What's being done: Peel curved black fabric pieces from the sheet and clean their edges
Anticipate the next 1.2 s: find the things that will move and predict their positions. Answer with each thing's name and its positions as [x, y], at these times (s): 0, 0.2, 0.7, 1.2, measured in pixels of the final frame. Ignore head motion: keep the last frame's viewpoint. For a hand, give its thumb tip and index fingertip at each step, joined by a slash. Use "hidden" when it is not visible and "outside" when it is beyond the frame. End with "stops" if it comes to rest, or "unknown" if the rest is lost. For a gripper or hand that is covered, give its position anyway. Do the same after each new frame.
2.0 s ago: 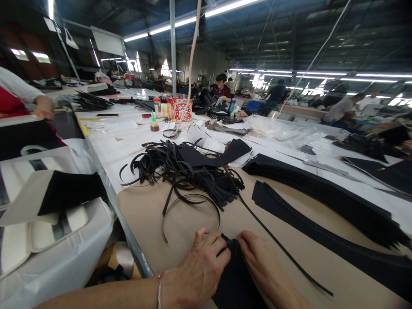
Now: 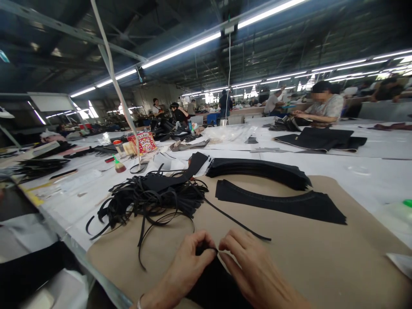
curved black fabric piece: [217, 288] [217, 291] [216, 297] [217, 299]
left hand: [214, 253]/[213, 253] [215, 256]/[214, 256] [217, 266]/[215, 264] [216, 265]/[215, 263]
right hand: [225, 252]/[221, 258] [224, 252]/[222, 260] [224, 256]/[226, 269] [224, 264]/[226, 270]

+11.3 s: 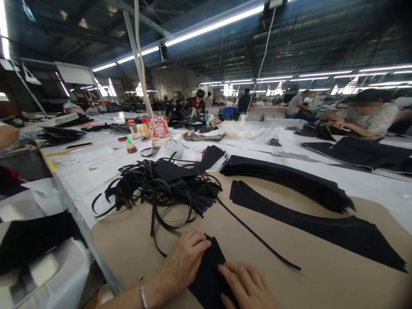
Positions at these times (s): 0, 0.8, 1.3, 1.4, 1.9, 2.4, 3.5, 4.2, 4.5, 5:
curved black fabric piece: [211, 282] [206, 277] [207, 280] [208, 280] [210, 282] [218, 291] outside outside outside outside
left hand: [202, 250]/[214, 249] [198, 254]/[211, 249] [201, 257]/[212, 250] [201, 258]/[212, 251] [201, 258]/[213, 248] [203, 249]/[216, 246] [223, 266]/[236, 276] [216, 285]/[244, 288] [227, 295]/[250, 296] [232, 302]/outside
right hand: [228, 279]/[220, 262] [217, 254]/[210, 241] [216, 256]/[211, 240] [216, 254]/[212, 239] [216, 258]/[208, 240] [234, 272]/[229, 247] [251, 299]/[239, 291] outside outside outside

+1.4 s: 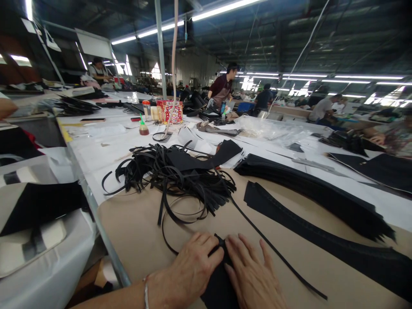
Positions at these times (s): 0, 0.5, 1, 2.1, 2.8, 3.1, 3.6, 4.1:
curved black fabric piece: [220, 288] [221, 289] [231, 303] outside outside outside outside outside
left hand: [213, 260]/[225, 255] [213, 260]/[227, 252] [218, 253]/[232, 253] [239, 277]/[253, 290] [229, 296]/[263, 308] outside outside outside
right hand: [232, 262]/[227, 242] [228, 262]/[220, 241] [249, 284]/[245, 255] outside/[255, 307] outside outside outside outside

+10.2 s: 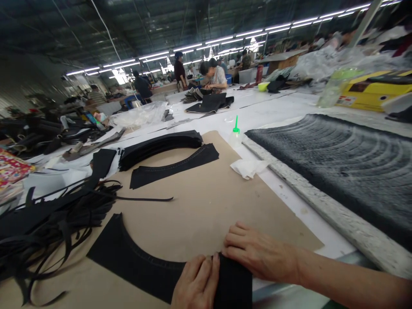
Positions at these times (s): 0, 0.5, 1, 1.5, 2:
left hand: [211, 274]/[218, 256] [214, 270]/[224, 252] [217, 268]/[225, 255] [219, 267]/[232, 249] [228, 265]/[233, 246]
right hand: [233, 257]/[230, 260] [242, 257]/[230, 255] [254, 262]/[228, 252] [264, 262]/[239, 252] [264, 266]/[243, 256]

